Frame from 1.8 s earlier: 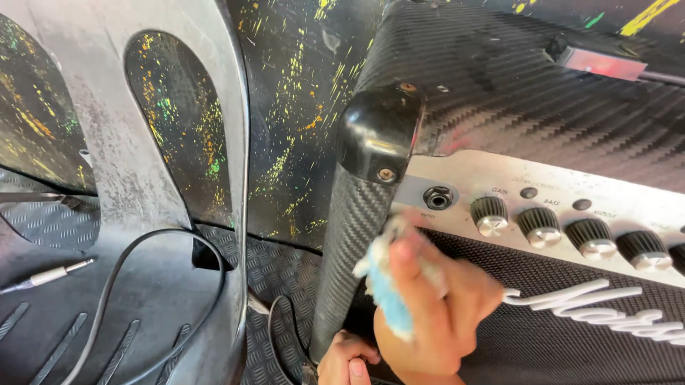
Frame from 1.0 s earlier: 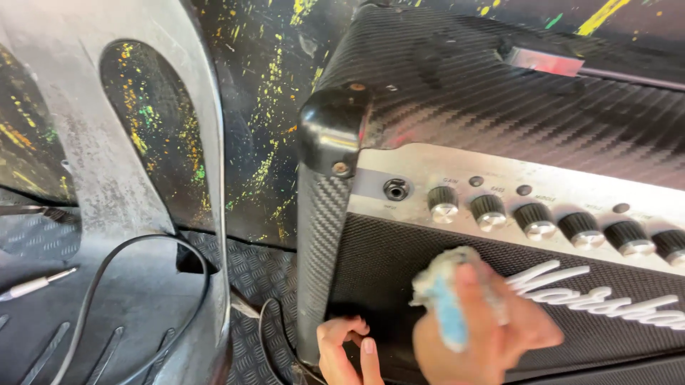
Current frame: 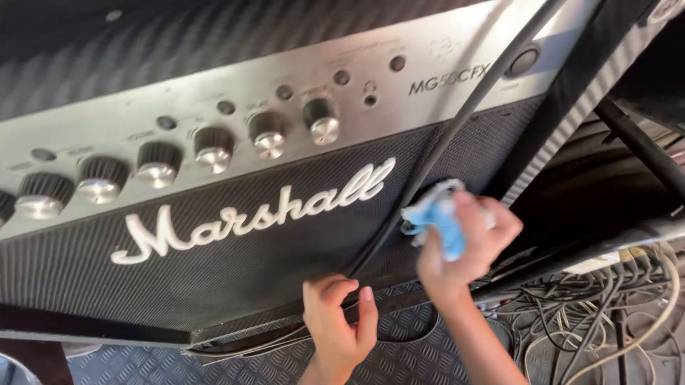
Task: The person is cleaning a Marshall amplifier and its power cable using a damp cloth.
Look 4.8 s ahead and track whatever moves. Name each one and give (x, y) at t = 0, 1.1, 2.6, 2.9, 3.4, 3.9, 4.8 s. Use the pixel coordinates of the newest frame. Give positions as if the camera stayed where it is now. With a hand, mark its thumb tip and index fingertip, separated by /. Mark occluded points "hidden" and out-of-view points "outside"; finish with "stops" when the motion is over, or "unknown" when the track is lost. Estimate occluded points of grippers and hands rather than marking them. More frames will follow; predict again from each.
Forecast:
blue and white cloth: (441, 219) (451, 173) (385, 234) (374, 240) (408, 217) (379, 223) (454, 238)
left hand: (368, 292)/(355, 283) (375, 263)/(358, 259) (328, 275)/(310, 269) (289, 279)/(267, 276) (288, 277)/(271, 273) (283, 282)/(260, 279) (284, 293)/(275, 288)
right hand: (435, 217)/(462, 198) (449, 154)/(483, 131) (375, 227)/(378, 221) (372, 243)/(381, 219) (391, 229)/(388, 216) (382, 217)/(385, 203) (448, 249)/(477, 228)

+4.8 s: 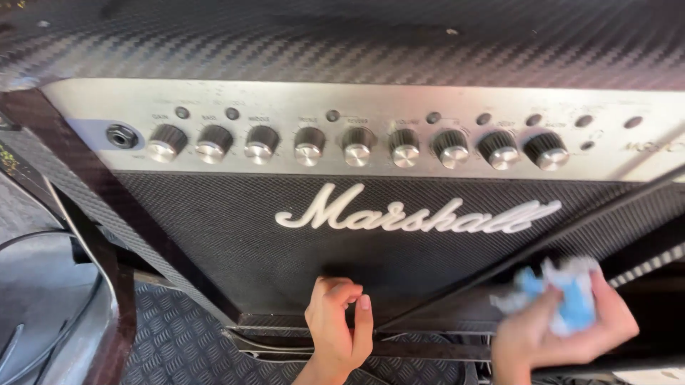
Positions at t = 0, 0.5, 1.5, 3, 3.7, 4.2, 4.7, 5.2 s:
blue and white cloth: (562, 293) (534, 287) (541, 290) (459, 331) (489, 335) (380, 326) (511, 307) (454, 300)
left hand: (365, 297)/(362, 289) (418, 330)/(416, 318) (457, 352)/(458, 344) (370, 340)/(366, 332) (396, 359)/(395, 345) (391, 359)/(395, 346) (404, 347)/(402, 342) (417, 342)/(407, 329)
right hand: (550, 302)/(593, 288) (522, 286)/(553, 279) (543, 281)/(562, 274) (447, 330)/(481, 330) (491, 349)/(506, 330) (376, 349)/(385, 327) (490, 306)/(524, 304) (453, 298)/(459, 295)

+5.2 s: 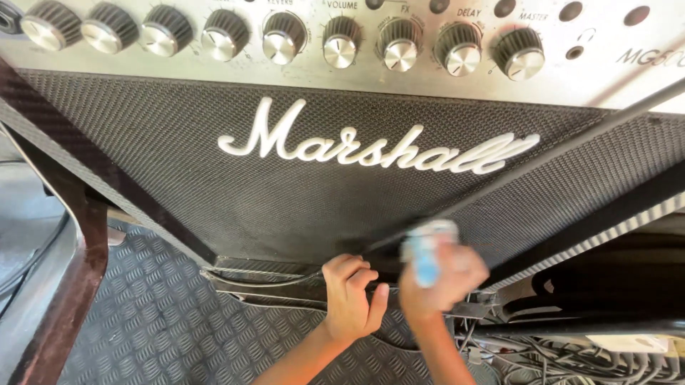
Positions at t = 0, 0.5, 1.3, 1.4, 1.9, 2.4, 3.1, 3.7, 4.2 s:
blue and white cloth: (428, 248) (328, 264) (271, 274) (239, 266) (216, 254) (389, 316) (484, 268) hidden hidden
black power cable: (487, 188) (487, 188) (487, 188) (487, 188) (487, 188) (487, 188) (487, 188) (487, 188) (572, 232)
left hand: (385, 285)/(375, 272) (325, 291)/(313, 279) (215, 287)/(210, 288) (199, 293)/(199, 293) (210, 296)/(195, 290) (260, 291)/(249, 285) (407, 272)/(399, 267) unknown
right hand: (428, 247)/(433, 242) (330, 278)/(336, 255) (278, 272)/(264, 267) (238, 273)/(235, 270) (223, 256)/(210, 251) (406, 329)/(394, 300) (496, 268)/(527, 212) unknown

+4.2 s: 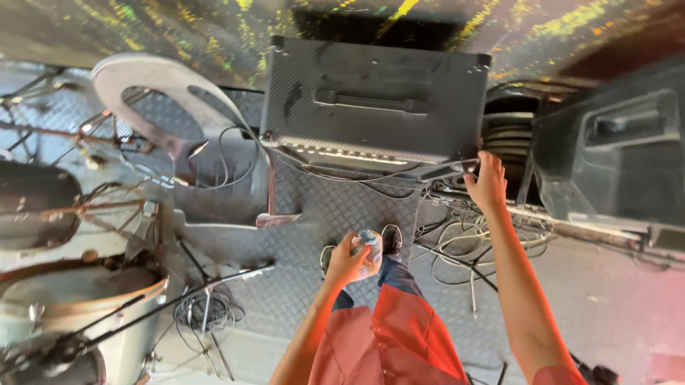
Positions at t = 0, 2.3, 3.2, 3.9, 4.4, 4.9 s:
blue and white cloth: (367, 252) (198, 353) outside (161, 256) (58, 247) outside
black power cable: (439, 169) (195, 153) (160, 247) (238, 37) (174, 60) (230, 147)
left hand: (368, 248)/(362, 244) (124, 283)/(133, 244) outside (166, 246)/(160, 221) (65, 245)/(72, 202) (11, 243)/outside
right hand: (468, 177)/(480, 156) outside (292, 248)/(284, 208) (197, 261)/(180, 219) (110, 221)/(110, 223) (53, 170)/(60, 174)

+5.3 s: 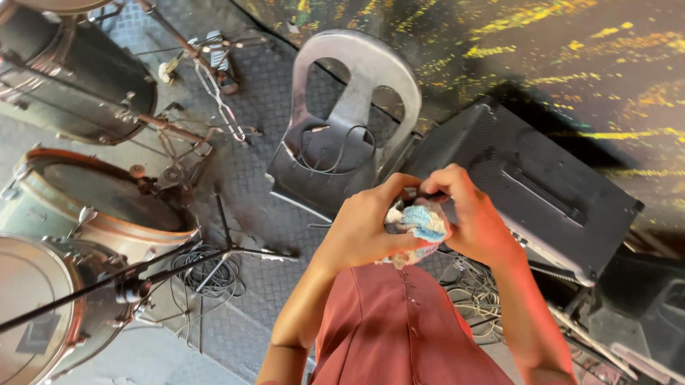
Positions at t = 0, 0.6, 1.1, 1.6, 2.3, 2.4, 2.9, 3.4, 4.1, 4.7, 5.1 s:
blue and white cloth: (417, 227) (499, 235) (562, 280) (568, 277) (598, 286) (585, 272) (497, 271) (492, 263) (540, 312) (459, 280) outside
black power cable: (412, 195) (505, 213) (574, 250) (624, 219) (437, 158) (428, 132) (630, 169) (531, 226) (498, 219) (502, 299) (547, 352)
left hand: (424, 247)/(419, 185) (506, 253)/(518, 190) (579, 262)/(568, 264) (585, 264)/(574, 244) (613, 223)/(599, 248) (597, 210)/(581, 234) (539, 257)/(527, 221) (497, 168)/(498, 216) (576, 253)/(539, 290) (493, 219)/(494, 242) outside
right hand: (422, 215)/(424, 188) (505, 225)/(507, 223) (549, 253)/(562, 242) (638, 233)/(617, 251) (492, 261)/(494, 248) (493, 246)/(496, 245) outside (504, 281)/(481, 237) (476, 221)/(466, 185) (530, 293)/(541, 279) (514, 271)/(467, 277)

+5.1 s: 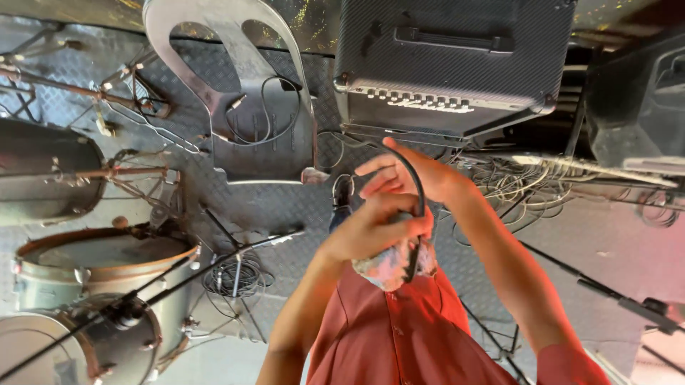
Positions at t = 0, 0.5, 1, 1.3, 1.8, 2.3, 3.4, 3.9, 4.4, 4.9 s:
blue and white cloth: (394, 262) (383, 235) (376, 266) (370, 254) (342, 219) (358, 239) (376, 290) (370, 270) (369, 238) (394, 279)
black power cable: (417, 192) (414, 214) (395, 199) (376, 191) (361, 181) (352, 164) (406, 209) (379, 196) (355, 184) (408, 212)
left hand: (425, 226)/(419, 234) (387, 161)/(419, 178) (385, 203)/(396, 228) (394, 192)/(407, 223) (347, 144)/(381, 181) (367, 191)/(404, 185) (417, 256)/(412, 276) (403, 210)/(408, 234) (356, 167)/(415, 190) (443, 252)/(418, 275)
right hand: (391, 132)/(366, 163) (453, 260)/(459, 272) (387, 173)/(387, 184) (414, 189)/(398, 201) (394, 239)/(407, 258) (402, 175)/(402, 192) (400, 142)/(376, 149) (425, 210)/(404, 208) (415, 256)/(392, 233) (379, 170)/(370, 189)

